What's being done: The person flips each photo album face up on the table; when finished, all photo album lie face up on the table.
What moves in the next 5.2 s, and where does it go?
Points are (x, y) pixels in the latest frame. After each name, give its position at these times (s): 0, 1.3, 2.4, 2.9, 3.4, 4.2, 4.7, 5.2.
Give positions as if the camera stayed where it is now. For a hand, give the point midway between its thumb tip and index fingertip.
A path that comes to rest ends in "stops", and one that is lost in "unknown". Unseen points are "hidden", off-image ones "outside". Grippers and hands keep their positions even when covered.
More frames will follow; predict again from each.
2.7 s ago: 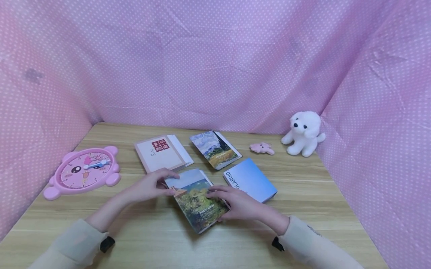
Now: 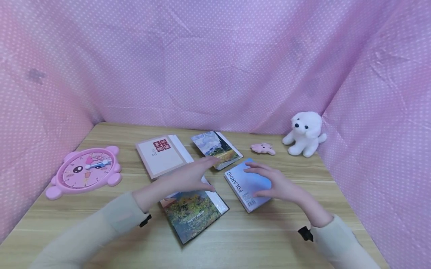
right hand: (247, 185) (266, 187) (266, 182) (266, 182) (267, 186) (264, 190) (261, 195) (260, 196)

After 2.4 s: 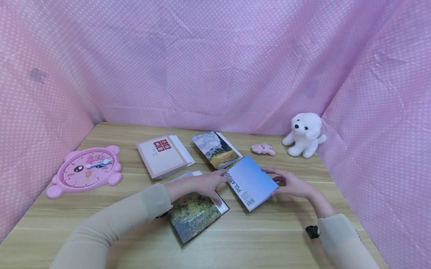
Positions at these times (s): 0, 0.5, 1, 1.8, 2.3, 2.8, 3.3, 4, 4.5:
blue Polaroid photo album: (251, 183) (252, 183) (253, 185) (252, 186) (251, 187) (250, 188) (248, 189) (248, 187) (245, 190)
left hand: (227, 194) (231, 186) (233, 179) (232, 174) (233, 170) (234, 168) (233, 168) (233, 167) (230, 171)
right hand: (266, 182) (266, 182) (267, 186) (264, 190) (261, 195) (260, 196) (257, 193) (257, 193) (254, 196)

